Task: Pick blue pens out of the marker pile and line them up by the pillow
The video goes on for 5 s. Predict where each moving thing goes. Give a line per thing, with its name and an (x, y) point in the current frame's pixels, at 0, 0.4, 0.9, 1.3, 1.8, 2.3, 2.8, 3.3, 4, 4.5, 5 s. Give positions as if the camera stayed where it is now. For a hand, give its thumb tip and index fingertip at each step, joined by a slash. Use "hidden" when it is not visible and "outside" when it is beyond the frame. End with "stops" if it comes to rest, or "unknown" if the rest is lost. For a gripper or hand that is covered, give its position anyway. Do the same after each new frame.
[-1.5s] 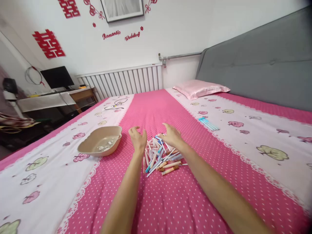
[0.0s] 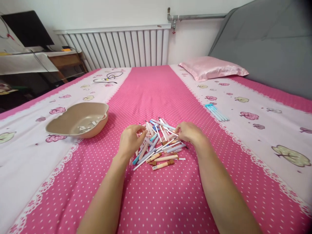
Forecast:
blue and translucent pen: hidden hidden hidden (146, 141) (146, 135) (146, 134) (147, 137) (148, 136) (146, 130) (139, 123) (139, 123)
thin white pen refill: (171, 131) (171, 132) (170, 121) (170, 119) (165, 121) (164, 124) (158, 129) (159, 127) (149, 125) hidden hidden
left hand: (146, 132)/(146, 131) (143, 143)/(139, 148) (148, 156)/(146, 159) (151, 150)/(144, 149) (150, 138)/(146, 138) (150, 138)/(147, 138) (149, 140)/(148, 141) (151, 138)/(150, 141) (148, 134)/(151, 134) (140, 126)/(142, 132) (140, 127)/(142, 132)
right hand: (179, 140)/(176, 134) (182, 139)/(176, 137) (178, 124)/(173, 125) (178, 120)/(173, 120) (176, 120)/(169, 119) (174, 122)/(167, 121) (171, 123)/(164, 124) (167, 122)/(160, 118) (155, 130)/(142, 112) (156, 138)/(150, 138) (156, 140)/(151, 141)

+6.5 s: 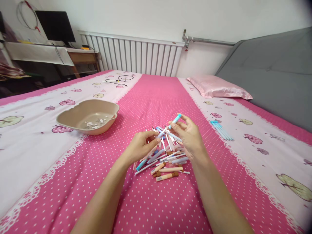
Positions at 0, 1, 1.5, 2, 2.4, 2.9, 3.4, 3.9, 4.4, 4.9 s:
blue and translucent pen: (168, 127) (165, 129) (164, 130) (163, 130) (162, 130) (162, 131) (165, 133) (162, 131) stops
right hand: (171, 121)/(178, 114) (166, 126)/(169, 117) (164, 128)/(167, 118) (162, 129)/(165, 119) (161, 129)/(164, 120) (161, 130)/(163, 123) (159, 131)/(162, 124) (163, 131)/(160, 119) (160, 132)/(162, 123) (162, 131)/(159, 121)

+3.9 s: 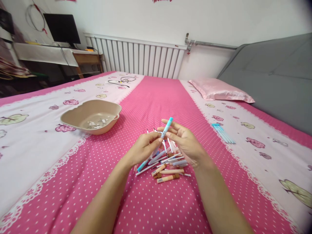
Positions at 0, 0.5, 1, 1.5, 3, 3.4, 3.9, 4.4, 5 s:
blue and translucent pen: (164, 133) (165, 133) (163, 132) (163, 132) (151, 126) (153, 127) (150, 125) (152, 126) (164, 132)
small blue pen cap: hidden hidden hidden hidden hidden hidden (166, 134) (167, 128) (179, 118)
left hand: (164, 139)/(166, 144) (165, 141)/(165, 144) (163, 139)/(165, 145) (164, 139)/(166, 144) (154, 131)/(152, 136) (155, 132)/(154, 135) (153, 131)/(152, 135) (154, 131)/(153, 135) (163, 139)/(160, 139)
right hand: (165, 132)/(162, 120) (163, 133)/(164, 125) (164, 133)/(161, 122) (163, 134)/(162, 125) (170, 139)/(165, 136) (166, 141)/(164, 139) (168, 135)/(164, 133) (169, 130)/(165, 125) (183, 120)/(178, 111)

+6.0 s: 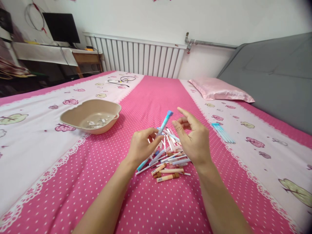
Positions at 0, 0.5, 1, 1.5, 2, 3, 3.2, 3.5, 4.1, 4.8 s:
blue and translucent pen: (163, 125) (146, 121) (142, 120) (137, 126) (136, 127) (193, 105) (218, 113) (246, 126) (242, 129) (231, 128)
small blue pen cap: (170, 113) (141, 102) (134, 103) (124, 112) (122, 113) (192, 88) (219, 97) (247, 112) (243, 117) (228, 118)
left hand: (163, 136)/(160, 136) (153, 127)/(150, 127) (152, 125)/(149, 127) (125, 112)/(126, 113) (124, 113)/(126, 115) (236, 231)/(230, 211) (224, 220)/(219, 205) (217, 210)/(215, 199) (218, 210)/(216, 199) (224, 214)/(219, 205)
right hand: (175, 122)/(178, 108) (151, 144)/(152, 140) (150, 140)/(152, 140) (150, 142)/(151, 142) (148, 142)/(149, 143) (196, 121)/(195, 122) (218, 128)/(217, 128) (247, 142)/(244, 141) (244, 142)/(243, 141) (238, 138)/(235, 138)

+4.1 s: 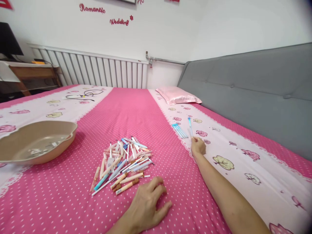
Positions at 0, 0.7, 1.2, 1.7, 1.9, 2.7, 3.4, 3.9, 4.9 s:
blue and translucent pen: (191, 128) (184, 129) (183, 130) stops
small blue pen cap: (189, 119) (181, 122) hidden hidden hidden hidden hidden hidden hidden
left hand: (168, 205)/(167, 196) (171, 207)/(168, 200) (169, 206)/(168, 200) (169, 206)/(167, 201) (168, 207)/(167, 201) (167, 206)/(167, 203) (166, 202)/(167, 202) (166, 202)/(167, 202) (165, 204)/(166, 205)

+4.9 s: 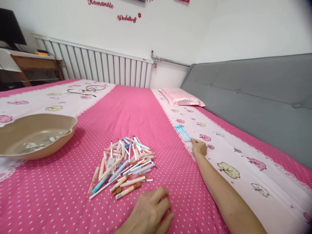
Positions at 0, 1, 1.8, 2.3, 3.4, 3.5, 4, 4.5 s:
pale blue pen barrel: hidden hidden hidden hidden (101, 149) (92, 148) (86, 147) (89, 147)
long white pen refill: (104, 187) (104, 187) (104, 187) (104, 187) (104, 187) (104, 187) (102, 194) (104, 188)
left hand: (170, 213)/(171, 214) (170, 215)/(170, 215) (115, 157)/(115, 152) (98, 159)/(96, 155) (107, 150)/(113, 149) (99, 147)/(105, 147) (93, 148)/(95, 144) (91, 147)/(99, 150)
right hand: (193, 138)/(194, 140) (195, 138)/(196, 140) (168, 138)/(173, 135) (147, 146)/(149, 143) (105, 161)/(107, 156) (114, 160)/(113, 154) (116, 188)/(107, 194) (108, 185)/(103, 189)

